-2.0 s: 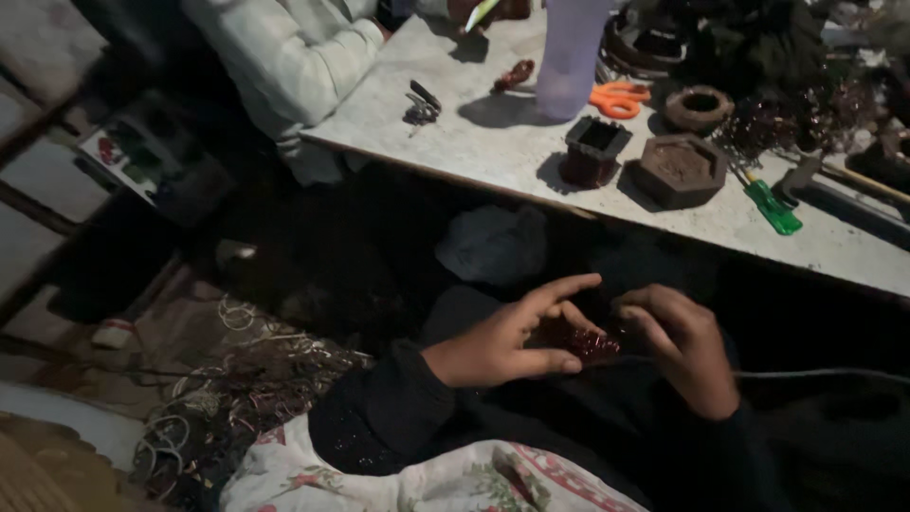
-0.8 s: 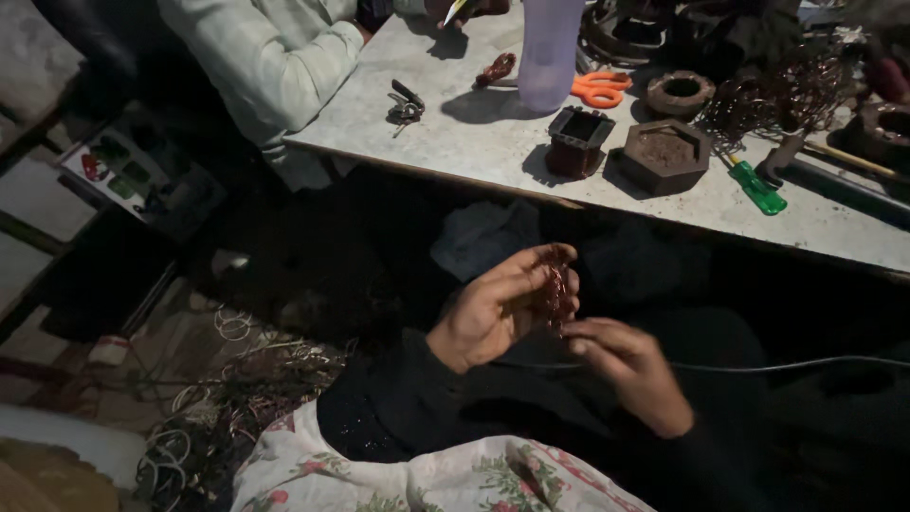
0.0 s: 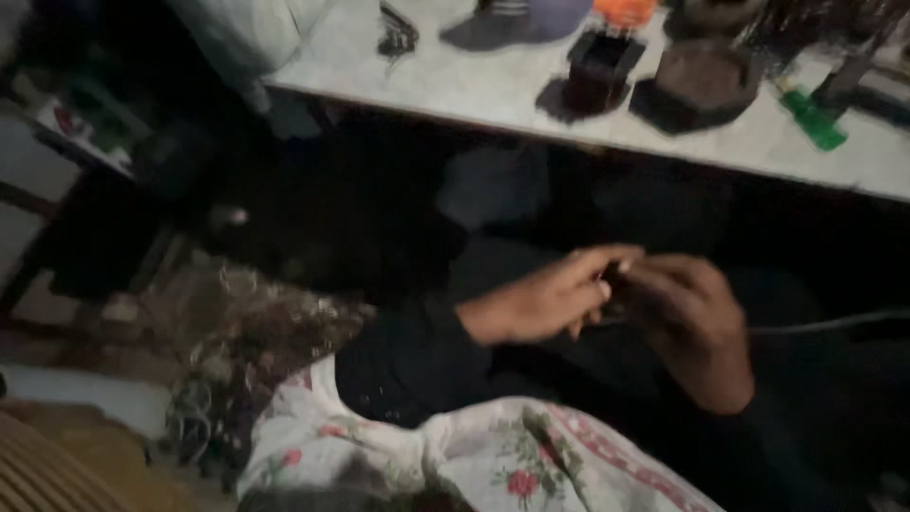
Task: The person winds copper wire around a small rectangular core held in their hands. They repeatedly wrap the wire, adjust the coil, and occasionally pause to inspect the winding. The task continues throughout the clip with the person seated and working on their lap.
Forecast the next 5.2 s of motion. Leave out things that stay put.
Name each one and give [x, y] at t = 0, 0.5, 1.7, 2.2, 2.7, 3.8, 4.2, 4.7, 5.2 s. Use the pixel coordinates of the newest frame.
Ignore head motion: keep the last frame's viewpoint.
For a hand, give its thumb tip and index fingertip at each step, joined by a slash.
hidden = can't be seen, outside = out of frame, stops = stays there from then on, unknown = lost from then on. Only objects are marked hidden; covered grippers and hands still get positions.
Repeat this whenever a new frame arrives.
small copper wire bundle: [613, 289] [610, 301] [608, 296] [467, 61] outside [513, 11] stops
rectangular bobbin wound with copper wire: [600, 71] [600, 71] [600, 71] [600, 71] [600, 71] [583, 110] [618, 215] [578, 231] [614, 235]
left hand: [603, 290]/[630, 258] [618, 318]/[639, 256] [625, 312]/[622, 295] [494, 65]/[470, 46] outside [595, 99]/[585, 94] [619, 209]/[599, 198] [617, 237]/[601, 202] [615, 275]/[593, 250]
right hand: [629, 313]/[631, 270] [612, 341]/[609, 284] [601, 348]/[621, 277] [636, 274]/[650, 216] [635, 238]/[633, 205] [644, 235]/[647, 199] [663, 244]/[648, 177] [600, 280]/[649, 201] [631, 298]/[687, 175]

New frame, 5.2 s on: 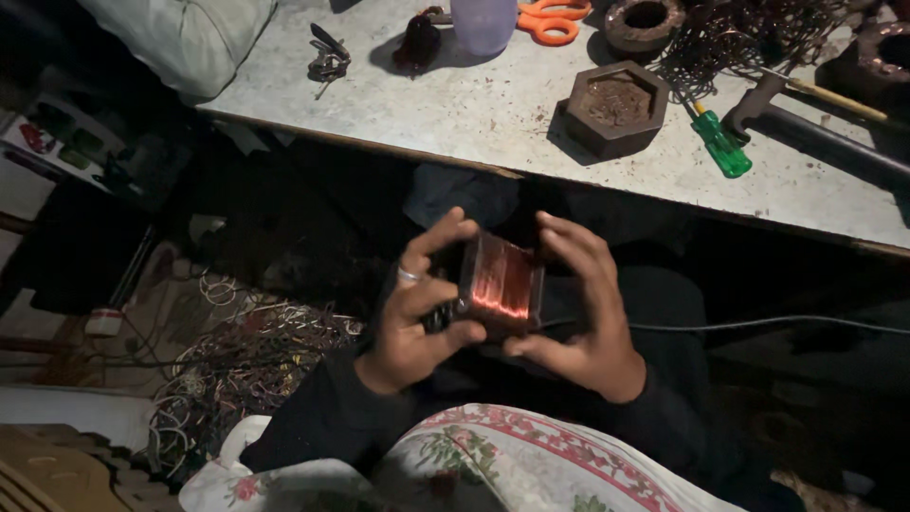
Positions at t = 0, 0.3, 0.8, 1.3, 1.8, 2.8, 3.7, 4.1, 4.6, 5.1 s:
rectangular bobbin wound with copper wire: [500, 284] [502, 294] [475, 301] [498, 312] [505, 300] [494, 327] [487, 308] [467, 315] [452, 325] [442, 322]
left hand: [481, 337]/[464, 309] [485, 350]/[467, 315] [486, 351]/[478, 299] [493, 387]/[476, 346] [501, 377]/[491, 301] [510, 403]/[513, 352] [445, 324]/[495, 267] [430, 304]/[476, 274] [416, 313]/[470, 271] [388, 302]/[428, 252]
right hand: [502, 357]/[544, 236] [504, 348]/[538, 251] [492, 346]/[506, 311] [494, 399]/[523, 253] [504, 352]/[539, 265] [563, 332]/[565, 326] [556, 300]/[549, 268] [550, 324]/[533, 294] [572, 351]/[550, 330] [567, 388]/[545, 378]

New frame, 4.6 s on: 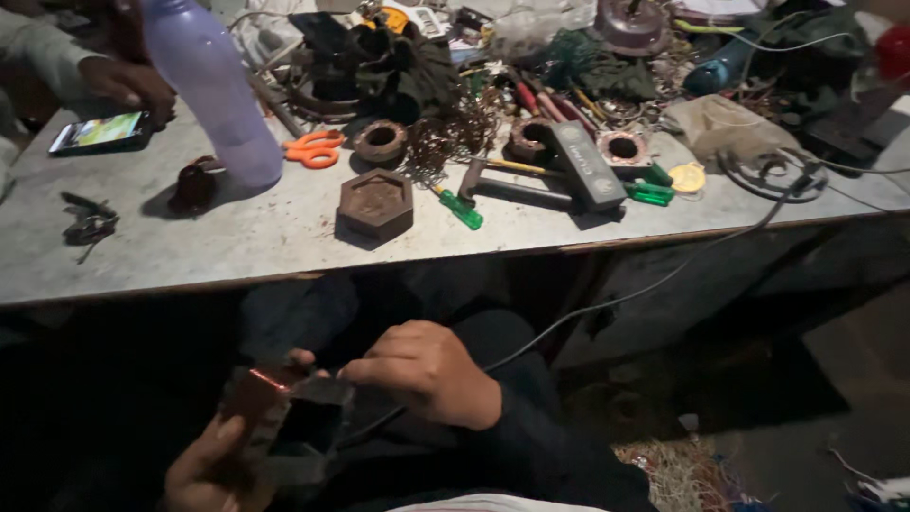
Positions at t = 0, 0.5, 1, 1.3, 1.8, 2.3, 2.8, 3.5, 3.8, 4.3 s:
rectangular bobbin wound with copper wire: [284, 424] [275, 426] [316, 411] [327, 405] [337, 387] [345, 382] [342, 384] [328, 354] [333, 362] [328, 377]
left hand: [230, 417]/[285, 362] [201, 423]/[241, 362] [264, 394]/[293, 351] [292, 399]/[312, 367] [327, 407]/[347, 382] [294, 375]/[353, 352] [306, 382]/[335, 361] [282, 352]/[309, 328] [291, 363]/[308, 337] [293, 379]/[304, 377]
right hand: [376, 384]/[349, 371] [374, 411]/[350, 408] [382, 383]/[364, 370] [386, 370]/[377, 362] [397, 361]/[387, 358] [400, 363]/[394, 354] [395, 367]/[390, 358] [383, 367]/[380, 356] [395, 357]/[388, 352] [399, 360]/[394, 346]

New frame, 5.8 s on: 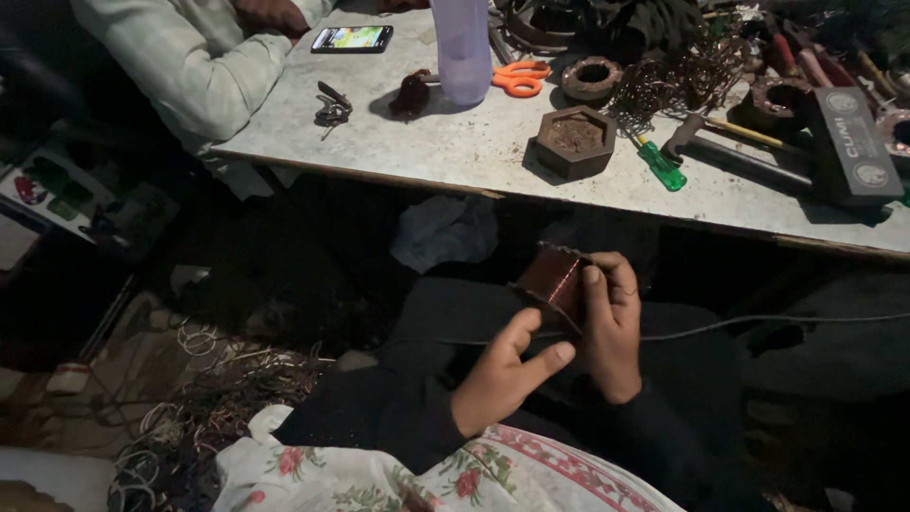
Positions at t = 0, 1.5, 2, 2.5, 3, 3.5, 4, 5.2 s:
rectangular bobbin wound with copper wire: [556, 284] [443, 287] [444, 280] [442, 290] [440, 294] [453, 297] [457, 283] [513, 314]
left hand: [567, 348]/[572, 317] [479, 322]/[458, 267] [461, 301]/[455, 258] [457, 304]/[455, 266] [468, 310]/[468, 283] [471, 310]/[478, 282] [499, 335]/[496, 302] [471, 318]/[522, 295]
right hand: [592, 270]/[582, 265] [491, 290]/[488, 280] [487, 279]/[500, 278] [490, 295]/[506, 297] [495, 315]/[484, 290] [503, 336]/[489, 251] [505, 311]/[502, 268] [556, 310]/[552, 294]

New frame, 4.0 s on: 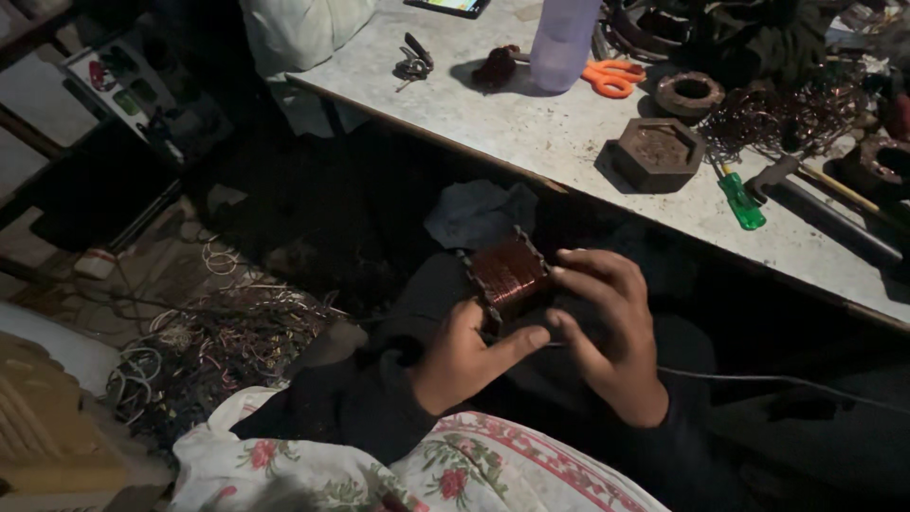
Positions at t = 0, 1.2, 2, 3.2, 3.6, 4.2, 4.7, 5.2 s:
rectangular bobbin wound with copper wire: [506, 274] [557, 320] [552, 314] hidden [585, 304] [571, 341] [586, 366] [630, 423]
left hand: [540, 339]/[541, 304] [516, 314]/[568, 302] [494, 293]/[569, 294] unknown
right hand: [548, 315]/[559, 271] [602, 327]/[603, 309] [604, 321]/[605, 301] [595, 354]/[590, 310] [636, 401]/[639, 333] [581, 451]/[622, 381] [620, 460]/[658, 405] [662, 472]/[663, 437]

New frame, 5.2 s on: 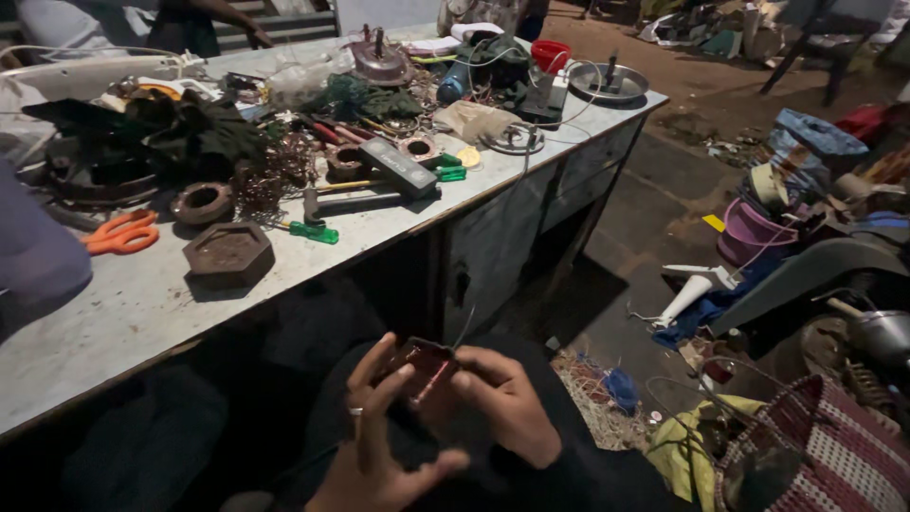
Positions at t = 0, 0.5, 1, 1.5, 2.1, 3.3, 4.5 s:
rectangular bobbin wound with copper wire: [427, 381] [408, 418] [386, 421] [384, 417] [406, 409] [417, 416] [403, 416]
left hand: [454, 457]/[398, 366] [387, 403]/[397, 349] [362, 421]/[353, 370] [374, 423]/[352, 375] [410, 416]/[371, 370] [392, 413]/[389, 371] [414, 427]/[378, 377]
right hand: [463, 380]/[445, 367] [446, 403]/[428, 400] [451, 409]/[433, 377] [439, 407]/[424, 386] [450, 395]/[445, 383] [461, 420]/[464, 410] [446, 391]/[444, 377]

